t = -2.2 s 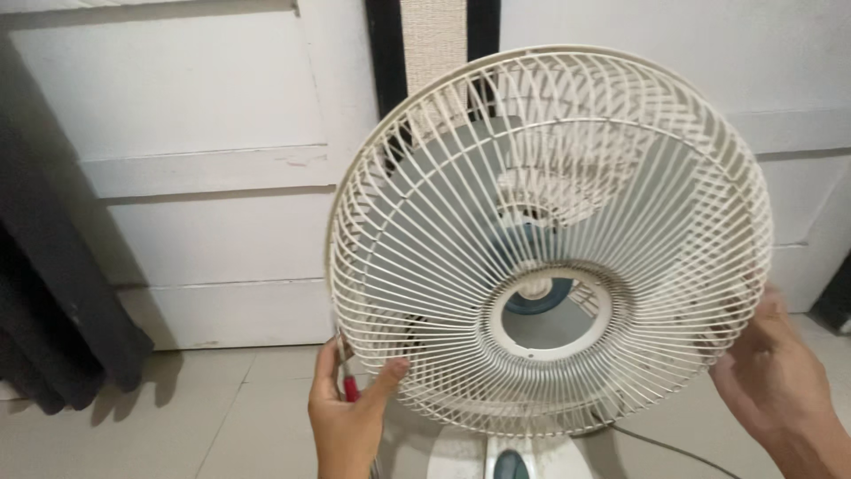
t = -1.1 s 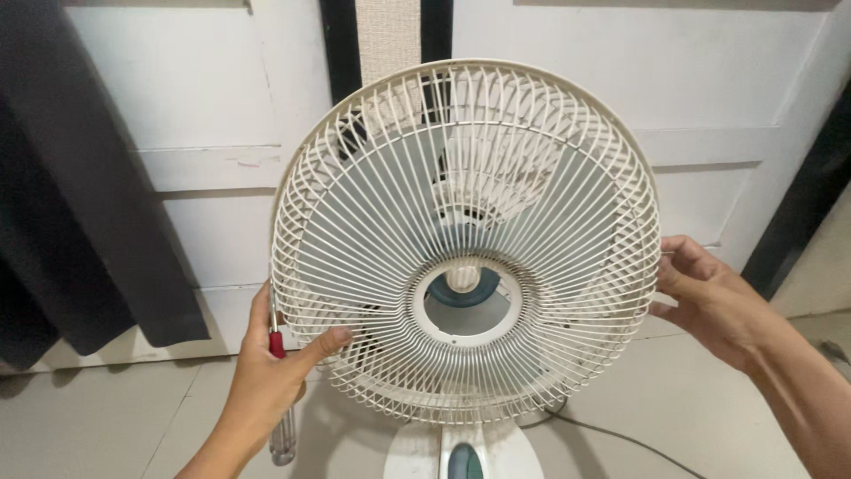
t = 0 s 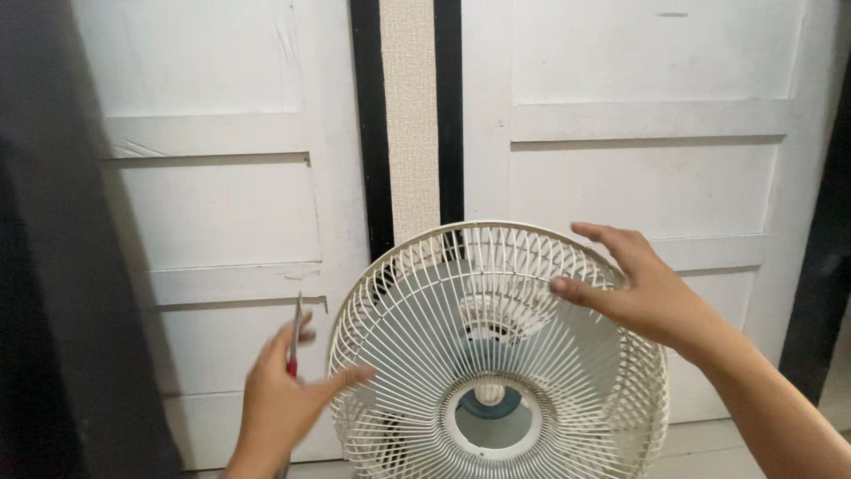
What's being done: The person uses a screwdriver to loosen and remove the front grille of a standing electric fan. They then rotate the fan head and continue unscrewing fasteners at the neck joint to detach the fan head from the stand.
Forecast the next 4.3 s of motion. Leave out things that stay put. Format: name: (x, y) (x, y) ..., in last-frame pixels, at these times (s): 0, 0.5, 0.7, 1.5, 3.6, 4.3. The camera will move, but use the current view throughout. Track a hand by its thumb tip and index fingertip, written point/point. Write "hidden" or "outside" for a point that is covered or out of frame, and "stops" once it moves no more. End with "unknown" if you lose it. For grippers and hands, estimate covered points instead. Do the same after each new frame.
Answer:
white electric fan with wire grille: (495, 373) (495, 384) (494, 391) (495, 370) (504, 367) (510, 366)
screwdriver with red and clear handle: (291, 367) (362, 258) (376, 273) outside outside outside
left hand: (375, 374)/(308, 324) (430, 300)/(383, 259) (444, 311)/(390, 273) outside outside/(432, 462) (406, 478)/(438, 452)
right hand: (551, 285)/(574, 235) (469, 292)/(508, 221) (476, 306)/(510, 239) outside/(595, 465) outside/(454, 473) outside

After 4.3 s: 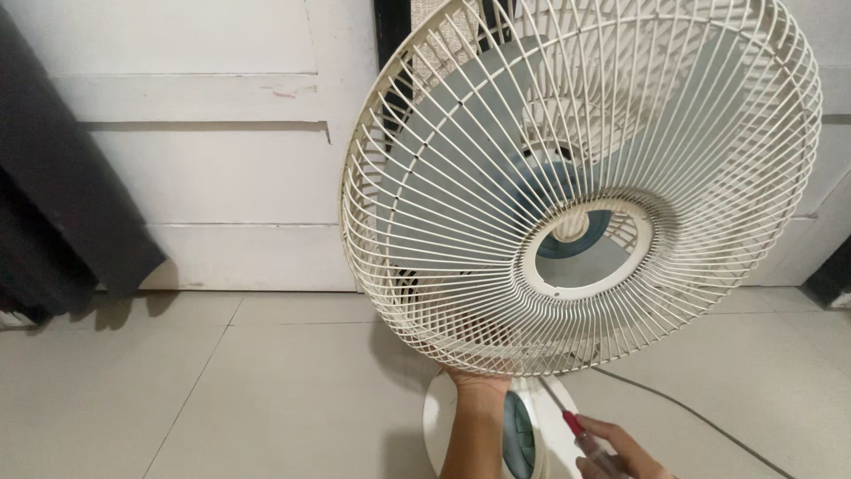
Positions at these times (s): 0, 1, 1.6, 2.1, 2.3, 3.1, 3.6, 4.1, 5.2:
white electric fan with wire grille: (574, 200) (574, 198) (574, 196) (572, 199) (576, 199) (582, 191) (563, 193) (562, 194) (532, 193)
screwdriver with red and clear handle: (573, 423) (573, 418) (572, 418) (575, 420) (571, 420) (489, 455) (462, 410) (446, 406) (414, 347)
left hand: (434, 319)/(471, 294) (433, 317)/(468, 295) (433, 315)/(468, 293) (433, 315)/(466, 294) (433, 316)/(465, 294) (341, 296)/(402, 260) (334, 263)/(389, 236) (330, 260)/(389, 232) (325, 226)/(380, 200)
right hand: (580, 452)/(581, 422) (578, 448)/(582, 413) (576, 447)/(581, 419) (581, 446)/(585, 418) (575, 448)/(579, 419) (489, 446)/(497, 417) (460, 446)/(472, 409) (442, 442)/(453, 409) (416, 362)/(423, 355)

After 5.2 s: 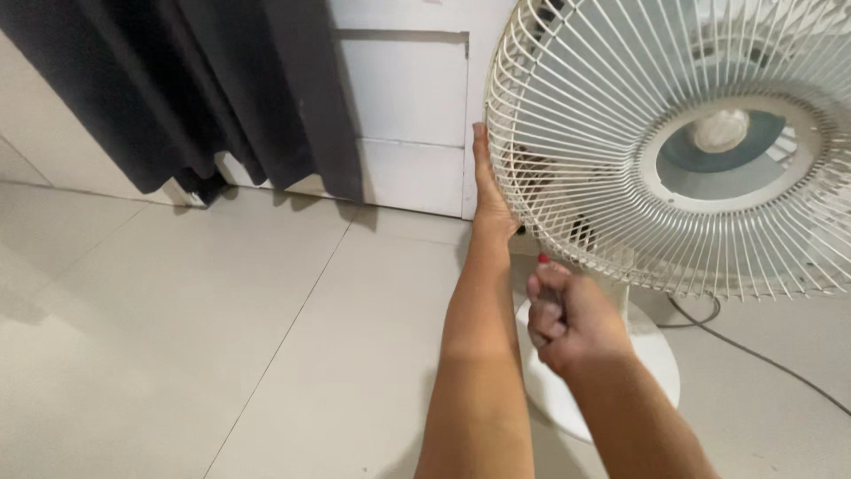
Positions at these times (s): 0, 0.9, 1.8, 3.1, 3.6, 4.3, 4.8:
white electric fan with wire grille: (711, 113) (694, 119) (733, 103) (828, 103) outside outside (849, 76)
screwdriver with red and clear handle: (544, 259) (535, 256) (504, 211) outside outside outside outside
left hand: (473, 132)/(523, 118) (469, 133)/(515, 126) (484, 68)/(526, 90) outside outside outside outside
right hand: (544, 273)/(551, 268) (534, 259)/(536, 256) (497, 238)/(510, 214) outside outside outside outside

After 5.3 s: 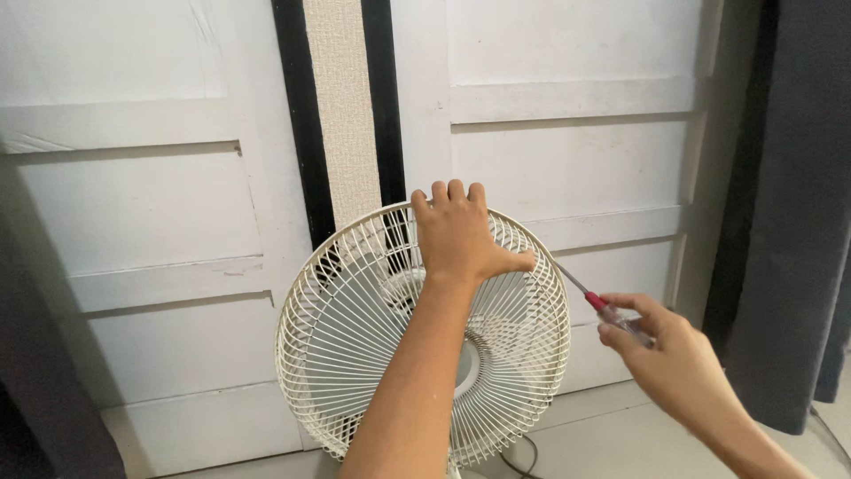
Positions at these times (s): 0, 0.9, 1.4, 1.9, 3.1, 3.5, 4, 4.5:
screwdriver with red and clear handle: (594, 301) (575, 295) (578, 262) (560, 297) (572, 286) (559, 284) (596, 237) (593, 318)
left hand: (532, 268)/(468, 216) (534, 269)/(470, 208) (531, 273)/(472, 218) (532, 276)/(471, 214) (539, 275)/(474, 208) (536, 274)/(473, 214) (541, 278)/(478, 214) (510, 279)/(479, 194)
right hand: (601, 325)/(607, 308) (576, 321)/(585, 299) (594, 278)/(596, 265) (560, 323)/(568, 298) (574, 312)/(577, 285) (560, 310)/(567, 286) (622, 243)/(615, 236) (603, 334)/(592, 327)

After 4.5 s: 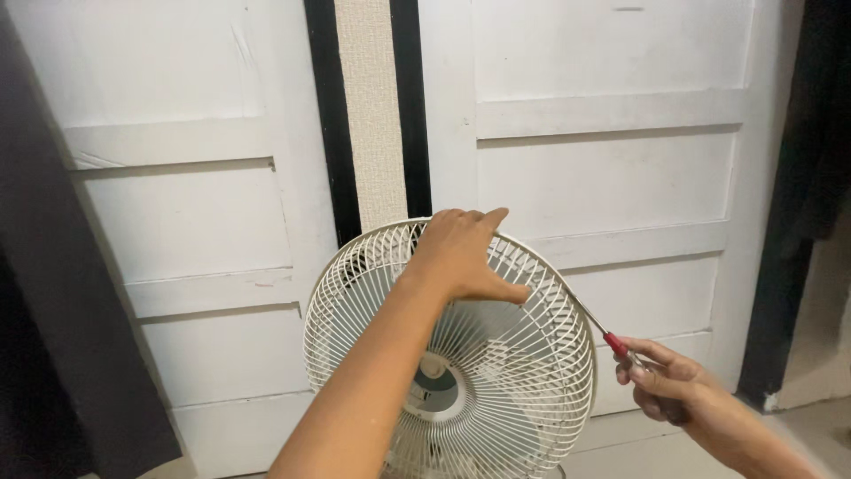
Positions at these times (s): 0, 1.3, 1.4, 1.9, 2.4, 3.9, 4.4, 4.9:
white electric fan with wire grille: (445, 359) (437, 354) (436, 353) (436, 353) (437, 356) (428, 353) (427, 351) (437, 351)
screwdriver with red and clear handle: (616, 345) (488, 243) (483, 243) (479, 185) (500, 246) (358, 209) (402, 267) (382, 303)
left hand: (526, 299)/(498, 214) (464, 294)/(409, 226) (460, 296)/(411, 231) (452, 306)/(414, 220) (386, 305)/(358, 247) (368, 325)/(338, 265) (363, 318)/(340, 267) (346, 321)/(338, 277)
right hand: (625, 362)/(615, 354) (505, 265)/(506, 246) (495, 263)/(496, 246) (501, 176)/(495, 177) (512, 272)/(511, 250) (366, 208)/(360, 209) (417, 286)/(416, 264) (391, 335)/(391, 314)

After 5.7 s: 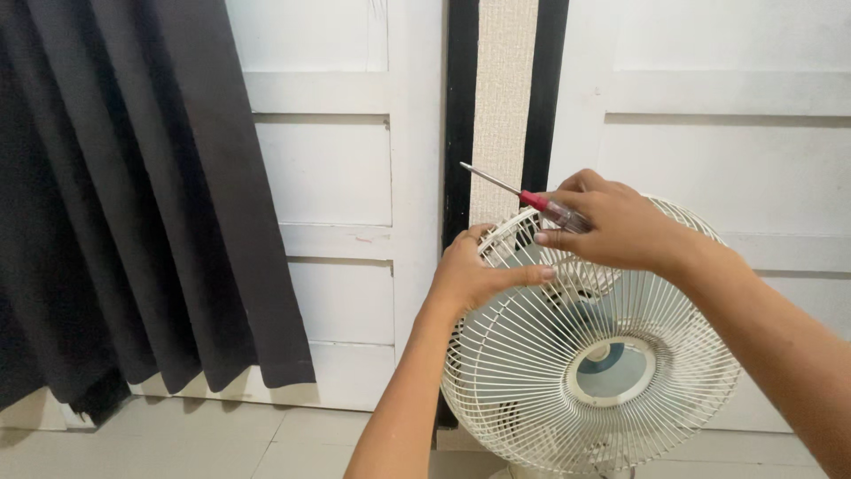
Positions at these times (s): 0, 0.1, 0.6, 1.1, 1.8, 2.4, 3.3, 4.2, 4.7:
white electric fan with wire grille: (594, 338) (596, 338) (601, 339) (602, 340) (614, 351) (613, 349) (608, 345) (600, 347) (574, 340)
screwdriver with red and clear handle: (533, 200) (529, 202) (649, 171) (699, 195) (704, 223) (712, 216) (800, 287) (785, 371) (730, 445)
left hand: (546, 280)/(495, 232) (547, 281)/(495, 232) (538, 276)/(495, 225) (642, 250)/(546, 209) (691, 294)/(615, 223) (696, 292)/(625, 219) (750, 300)/(660, 241) (755, 284)/(734, 219) (615, 468)/(618, 398)
right hand: (537, 242)/(548, 213) (535, 245)/(544, 212) (639, 215)/(645, 193) (686, 237)/(694, 232) (700, 266)/(693, 220) (705, 260)/(706, 234) (742, 339)/(775, 299) (748, 389)/(748, 382) (691, 462)/(691, 448)

